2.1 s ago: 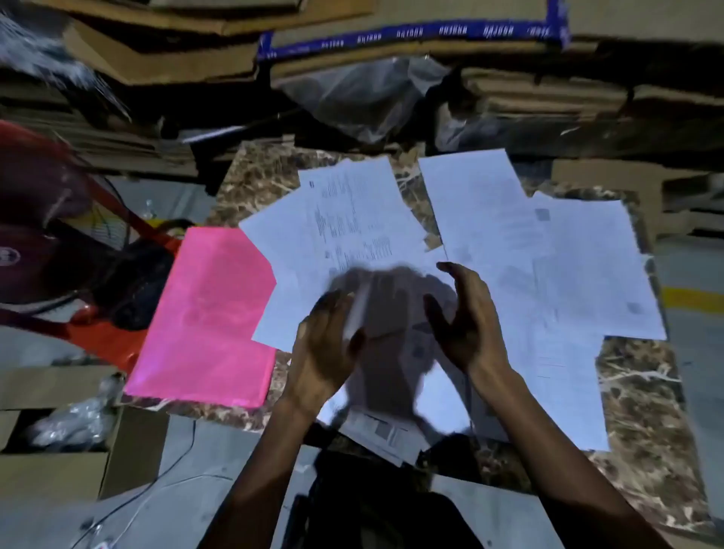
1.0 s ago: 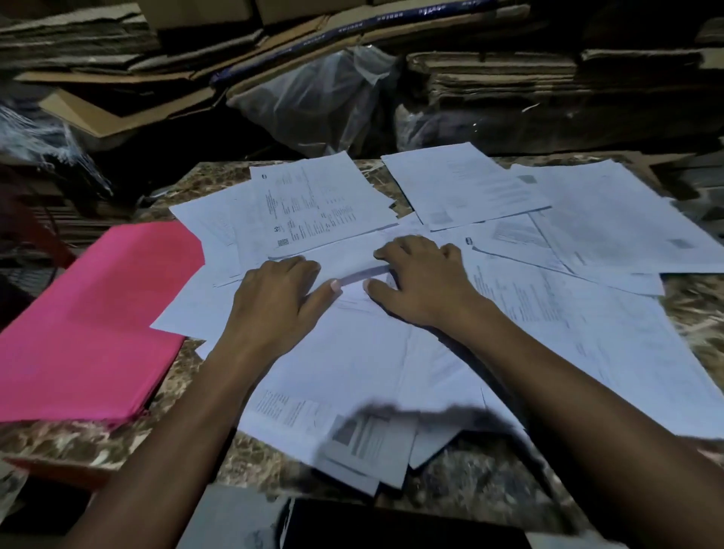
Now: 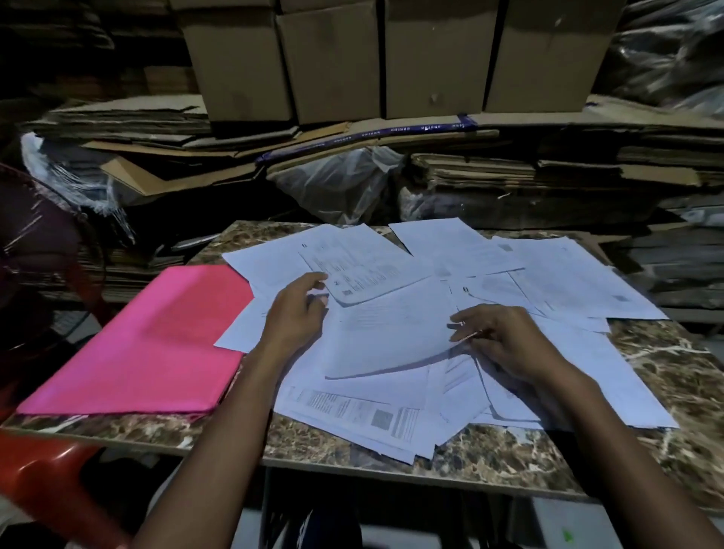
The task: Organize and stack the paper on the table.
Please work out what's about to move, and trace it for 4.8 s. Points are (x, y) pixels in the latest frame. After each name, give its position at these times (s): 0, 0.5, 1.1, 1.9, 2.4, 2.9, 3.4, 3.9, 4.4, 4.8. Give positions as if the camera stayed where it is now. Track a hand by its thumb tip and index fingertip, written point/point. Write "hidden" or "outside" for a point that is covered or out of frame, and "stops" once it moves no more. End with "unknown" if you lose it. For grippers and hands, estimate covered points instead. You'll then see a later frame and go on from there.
white sheet with faint text: (390, 331) (400, 314) (444, 386) (469, 380) (469, 380) (469, 380) hidden hidden hidden hidden
printed invoice with logo: (362, 263) (362, 263) (362, 263) (384, 270) (422, 311) (471, 371) (461, 379) (462, 377) (456, 285) (409, 299)
left hand: (324, 302)/(329, 283) (345, 281)/(356, 273) (410, 350)/(406, 337) (380, 303)/(380, 311) (410, 356)/(405, 367) (400, 358)/(392, 339) (421, 379)/(404, 349) (431, 387)/(405, 348) (391, 283)/(376, 289) (382, 290)/(382, 287)
right hand: (474, 341)/(454, 337) (481, 287)/(472, 282) (462, 369)/(478, 315) (511, 342)/(514, 318) (492, 325)/(506, 299) (540, 410)/(574, 372) (526, 431)/(566, 413) (523, 379)/(569, 399) (528, 329)/(536, 326) (467, 321)/(475, 308)

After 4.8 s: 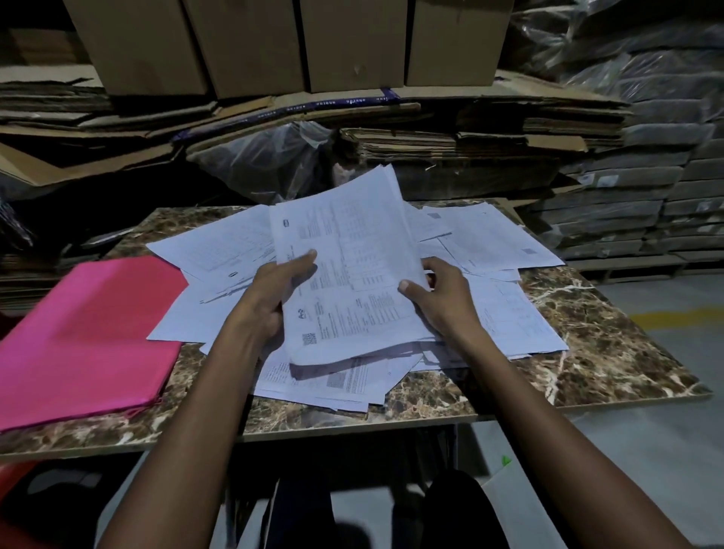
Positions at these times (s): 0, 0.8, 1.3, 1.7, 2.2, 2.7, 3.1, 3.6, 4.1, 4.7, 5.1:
printed invoice with logo: (348, 269) (337, 306) (340, 309) (346, 309) (331, 313) (330, 332) (349, 327) hidden hidden hidden hidden
printed invoice with signature: (503, 315) (456, 312) (466, 325) (458, 337) (454, 256) (376, 193) (349, 228) (335, 309) (348, 308) (357, 314) (357, 314)
white text document with gray code: (377, 220) (377, 220) (377, 220) (377, 220) (377, 220) (377, 220) (377, 220) (377, 220) (377, 220) (389, 208) (390, 206)
left hand: (319, 261)/(320, 259) (303, 293)/(281, 267) (310, 296)/(282, 255) (314, 288)/(303, 270) (323, 298)/(311, 295) (304, 274)/(310, 273) (305, 286)/(312, 281) (284, 284)/(280, 296) (297, 255)/(285, 270) (376, 227)/(360, 217) (378, 243)/(356, 226)
right hand: (401, 281)/(407, 270) (491, 306)/(521, 298) (523, 308)/(533, 301) (531, 324)/(529, 271) (561, 285)/(561, 220) (458, 216)/(459, 182) (410, 233)/(408, 216) (390, 301)/(409, 301) (396, 269)/(402, 255) (428, 216)/(444, 216) (428, 224)/(440, 214)

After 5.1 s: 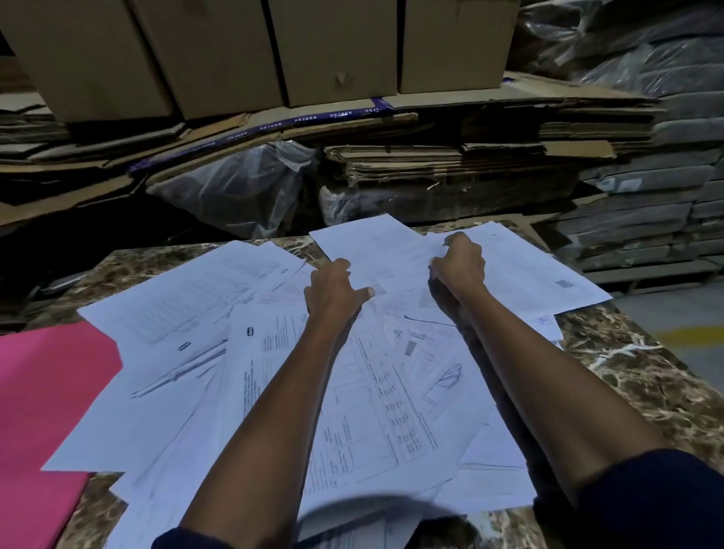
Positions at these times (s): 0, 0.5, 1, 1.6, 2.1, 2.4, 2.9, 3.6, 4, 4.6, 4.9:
white text document with gray code: (382, 252) (387, 219) (426, 220) (386, 399) (316, 542) (327, 548) (338, 364) (299, 409) (304, 403) (288, 382) (288, 382)
table form with two QR codes: (532, 272) (532, 272) (532, 272) (532, 272) (532, 272) (532, 272) (532, 272) (532, 272) (532, 272) (532, 272) (514, 274)
left hand: (373, 288)/(345, 266) (347, 243)/(335, 253) (356, 246)/(345, 256) (324, 331)/(315, 343) (299, 362)/(301, 377) (317, 358)/(321, 368) (221, 303)/(197, 299) (260, 406)/(228, 382) (255, 401)/(224, 393) (410, 322)/(387, 309) (456, 287)/(441, 278)
right hand: (434, 260)/(448, 246) (466, 212)/(466, 218) (521, 262)/(523, 289) (471, 336)/(474, 344) (387, 352)/(408, 277) (346, 375)/(354, 350) (413, 301)/(429, 320) (364, 361)/(393, 372) (370, 366)/(401, 388) (492, 297)/(515, 286) (505, 320)/(514, 323)

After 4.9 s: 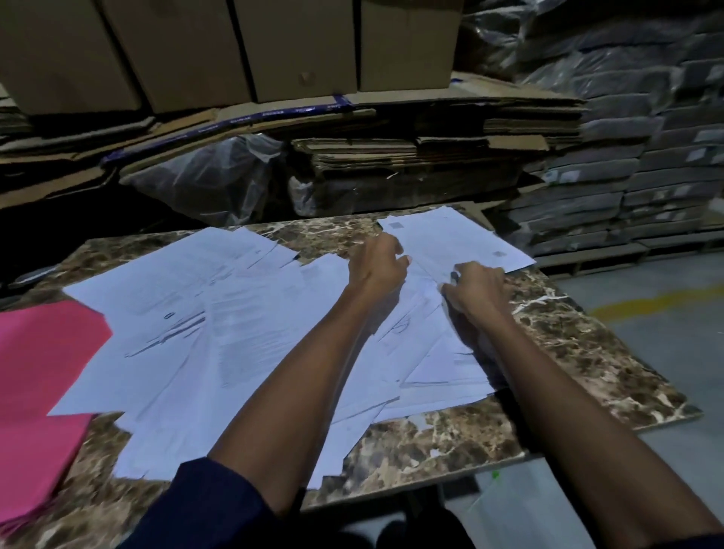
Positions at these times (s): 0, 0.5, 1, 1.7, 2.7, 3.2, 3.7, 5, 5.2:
table form with two QR codes: (452, 240) (447, 227) (413, 261) (271, 380) (192, 428) (235, 393) (247, 379) (388, 331) (378, 324)
left hand: (408, 254)/(396, 249) (390, 215)/(396, 256) (364, 272)/(356, 272) (257, 342)/(253, 335) (223, 368)/(186, 378) (240, 312)/(211, 306) (238, 304)/(206, 288) (207, 289)/(210, 296) (224, 304)/(225, 317)
right hand: (449, 280)/(456, 283) (440, 260)/(437, 256) (411, 294)/(419, 280) (385, 292)/(404, 261) (342, 342)/(355, 320) (350, 340)/(364, 320) (347, 312)/(349, 303) (451, 305)/(448, 300) (450, 301)/(444, 297)

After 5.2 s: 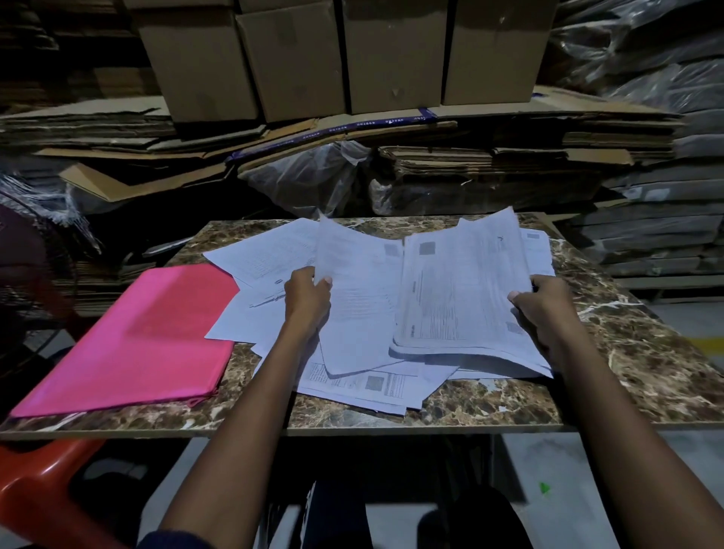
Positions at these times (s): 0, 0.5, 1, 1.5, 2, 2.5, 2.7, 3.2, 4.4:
table form with two QR codes: (466, 292) (429, 295) (430, 298) (447, 271) (481, 290) (477, 301) (475, 305) (476, 306) (475, 325)
half-blank sheet with QR code: hidden hidden hidden hidden (367, 312) (367, 296) (368, 292) (328, 292) (349, 223)
left hand: (325, 276)/(326, 287) (363, 272)/(361, 293) (390, 271)/(391, 266) (377, 252)/(383, 263) (348, 290)/(317, 280) (335, 274)/(326, 276) (334, 258)/(327, 259) (286, 274)/(285, 275) (317, 235)/(315, 230)
right hand: (519, 295)/(513, 291) (482, 294)/(479, 294) (478, 284)/(490, 272) (493, 267)/(495, 266) (520, 288)/(521, 285) (515, 292)/(516, 291) (516, 294)/(518, 289) (514, 297)/(519, 291) (511, 301)/(511, 289)

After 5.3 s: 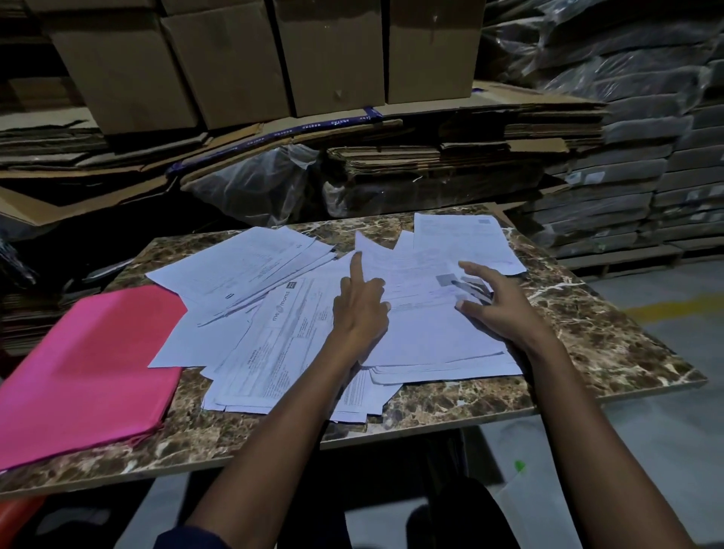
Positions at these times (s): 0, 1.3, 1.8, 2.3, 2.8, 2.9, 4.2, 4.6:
half-blank sheet with QR code: (424, 308) (426, 320) (404, 341) stops
densely printed form with QR code: (288, 345) (288, 345) (288, 345) (284, 355) (275, 355) (274, 356) (308, 271) (273, 322)
left hand: (384, 302)/(381, 293) (391, 299)/(386, 282) (295, 338)/(259, 327) (273, 320)/(247, 326) (256, 311)/(239, 315) (257, 315)/(239, 320) (235, 295)/(230, 328) (193, 292)/(233, 314)
right hand: (458, 302)/(459, 266) (452, 308)/(457, 276) (337, 337)/(335, 293) (352, 335)/(348, 325) (354, 334)/(350, 325) (354, 334)/(350, 324) (384, 263)/(380, 271) (369, 293)/(367, 296)

